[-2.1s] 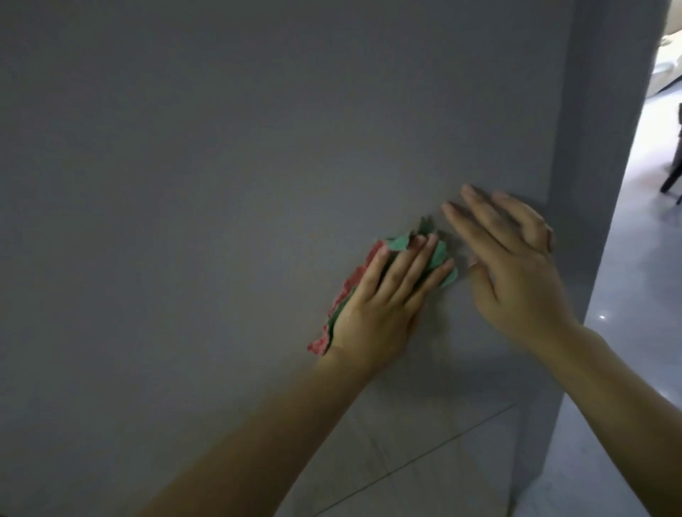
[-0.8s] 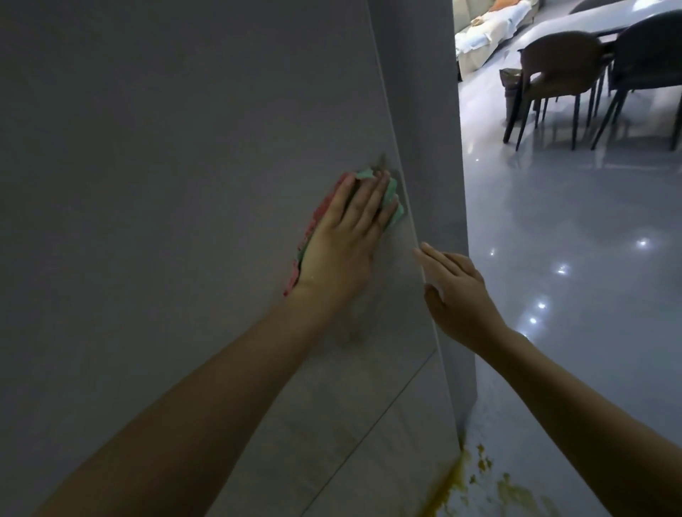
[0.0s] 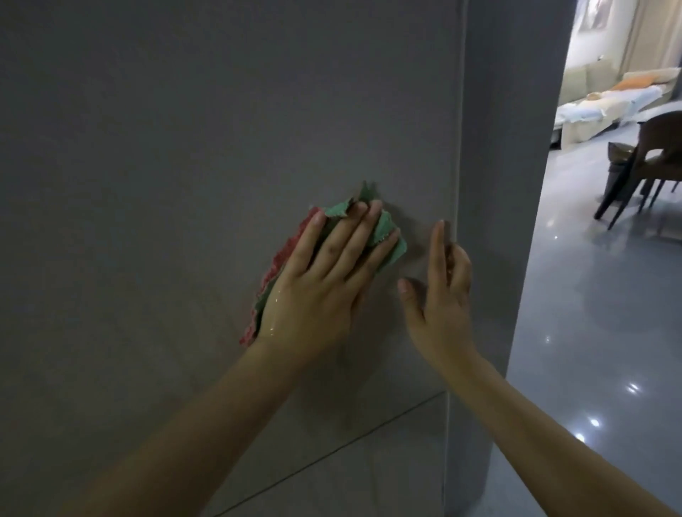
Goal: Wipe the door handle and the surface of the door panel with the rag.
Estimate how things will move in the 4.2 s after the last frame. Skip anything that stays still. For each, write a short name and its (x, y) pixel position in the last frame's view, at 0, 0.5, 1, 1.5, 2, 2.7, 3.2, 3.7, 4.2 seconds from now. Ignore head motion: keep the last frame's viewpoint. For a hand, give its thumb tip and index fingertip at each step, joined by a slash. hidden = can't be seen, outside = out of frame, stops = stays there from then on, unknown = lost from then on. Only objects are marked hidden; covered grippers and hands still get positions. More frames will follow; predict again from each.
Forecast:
green and pink rag: (324, 264) (305, 261) (256, 206) (252, 310) (183, 321) (65, 377) outside outside outside
left hand: (368, 271)/(388, 221) (355, 264)/(348, 208) (317, 205)/(298, 135) (310, 303)/(305, 248) (235, 313)/(228, 255) (130, 351)/(81, 290) (18, 419)/outside outside unknown
right hand: (397, 275)/(438, 223) (386, 296)/(405, 248) (388, 299)/(408, 252) (387, 300)/(406, 254) (387, 301)/(407, 255) (254, 345)/(239, 295) (71, 344)/(49, 275) outside outside

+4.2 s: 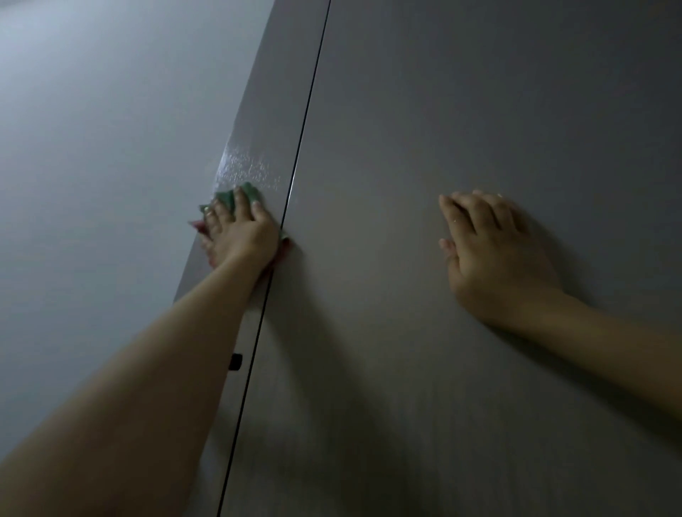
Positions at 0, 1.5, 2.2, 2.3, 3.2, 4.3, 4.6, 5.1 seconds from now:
green and pink rag: (240, 225) (251, 405) (338, 342) (358, 344) (541, 343) outside outside outside
left hand: (256, 202)/(236, 185) (278, 377)/(255, 331) (374, 319)/(358, 271) (406, 316)/(384, 268) (616, 326)/(577, 264) outside outside outside
right hand: (445, 239)/(454, 201) (442, 244)/(452, 205) (441, 246)/(449, 208) (445, 243)/(447, 203) outside outside outside outside

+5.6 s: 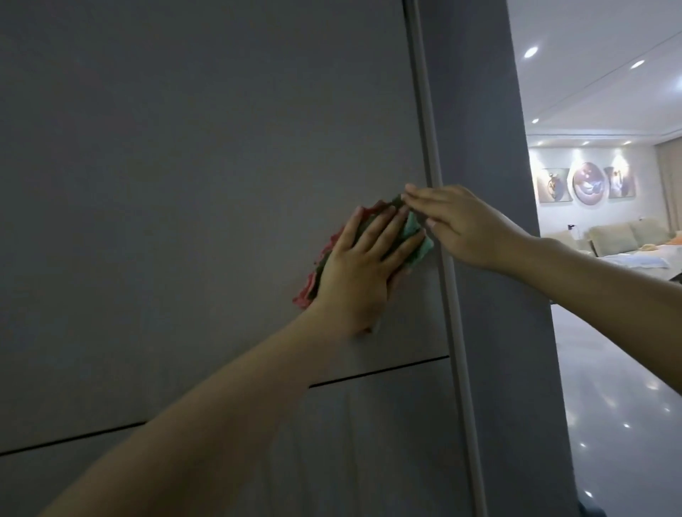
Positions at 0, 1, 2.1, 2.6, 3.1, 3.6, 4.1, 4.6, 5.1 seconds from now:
green and pink rag: (364, 261) (342, 311) (378, 299) (372, 300) (345, 299) (234, 280) (148, 270) (86, 284) (35, 359)
left hand: (403, 267)/(413, 232) (267, 252)/(278, 210) (265, 247)/(276, 206) (238, 262)/(240, 222) (197, 300)/(193, 250) (64, 319)/(73, 263) outside outside outside
right hand: (425, 216)/(405, 187) (306, 292)/(309, 248) (350, 284)/(345, 241) (336, 286)/(332, 242) (309, 279)/(317, 232) (193, 257)/(211, 208) (98, 250)/(111, 197) (29, 270)/(40, 212) outside

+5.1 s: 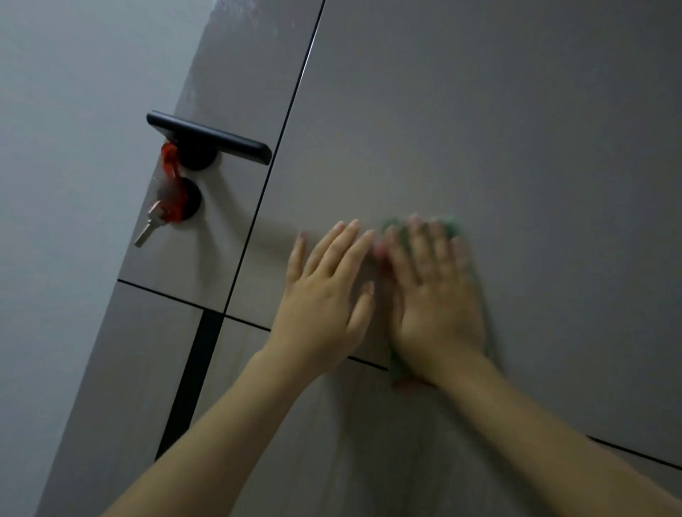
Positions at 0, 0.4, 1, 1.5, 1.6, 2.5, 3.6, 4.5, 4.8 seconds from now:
green and pink rag: (428, 302) (379, 252) (262, 366) (207, 320) (198, 298) (175, 279) (165, 272) (197, 353) (171, 375)
left hand: (369, 282)/(369, 233) (251, 332)/(232, 284) (157, 413)/(129, 365) (133, 419)/(119, 367) (132, 418)/(117, 366) (122, 415)/(110, 361) (128, 409)/(125, 362) (87, 420)/(98, 369) (90, 434)/(94, 384)
right hand: (391, 277)/(401, 228) (341, 232)/(355, 183) (222, 370)/(204, 326) (165, 324)/(152, 282) (154, 295)/(145, 253) (127, 279)/(119, 230) (106, 272)/(108, 216) (164, 365)/(144, 323) (126, 379)/(118, 329)

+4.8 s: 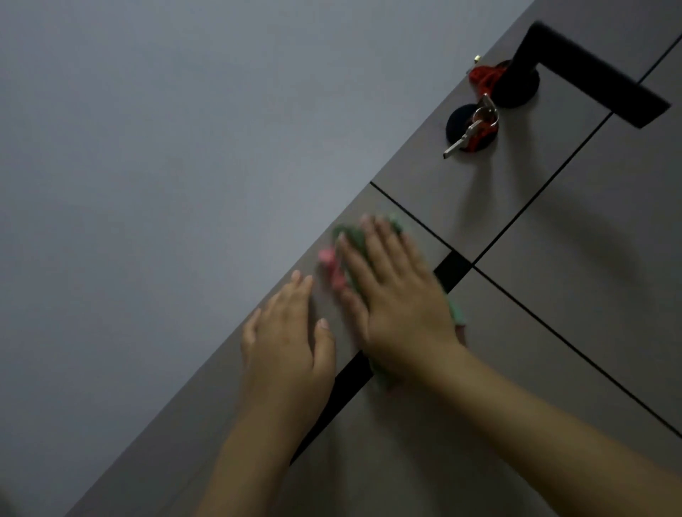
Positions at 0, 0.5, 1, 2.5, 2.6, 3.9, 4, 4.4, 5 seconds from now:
green and pink rag: (388, 298) (369, 322) (357, 367) (505, 426) (518, 486) outside outside outside outside
left hand: (323, 319)/(311, 271) (280, 334)/(270, 286) (275, 337)/(264, 292) (433, 388)/(415, 316) (432, 386)/(414, 314) outside/(551, 424) outside/(560, 426) outside/(662, 434) outside/(661, 427)
right hand: (344, 280)/(350, 229) (327, 308)/(331, 256) (311, 356)/(309, 307) (455, 401)/(453, 346) (464, 481)/(446, 420) outside outside/(670, 462) outside outside

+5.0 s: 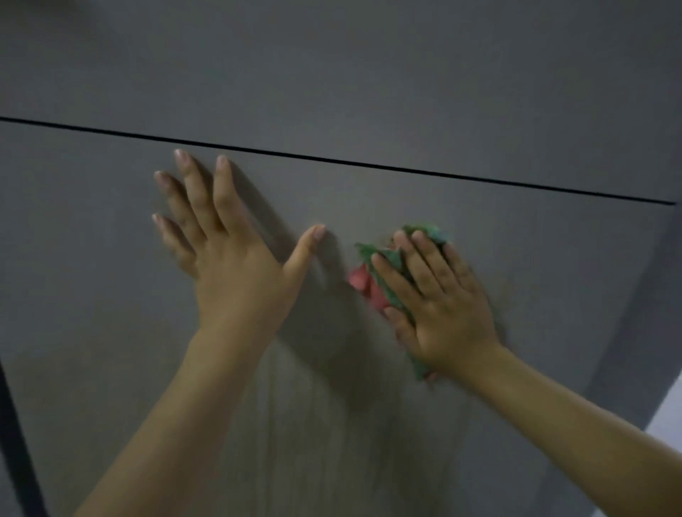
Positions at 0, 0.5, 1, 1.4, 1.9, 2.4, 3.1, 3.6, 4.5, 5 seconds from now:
green and pink rag: (420, 298) (515, 288) (546, 333) (506, 378) (506, 416) (530, 430) (461, 381) (363, 390) (312, 320) (283, 358)
left hand: (322, 222)/(212, 154) (431, 250)/(386, 171) (439, 264)/(387, 175) (466, 315)/(452, 253) (455, 328)/(446, 268) (453, 333)/(445, 271) (315, 354)/(294, 290) (250, 372)/(227, 312) (201, 371)/(187, 315) (160, 371)/(138, 319)
right hand: (386, 295)/(378, 244) (478, 274)/(485, 223) (514, 309)/(536, 265) (479, 356)/(505, 320) (481, 393)/(508, 361) (511, 407)/(541, 377) (432, 361)/(415, 327) (331, 377)/(318, 338) (276, 309)/(280, 255) (250, 345)/(225, 305)

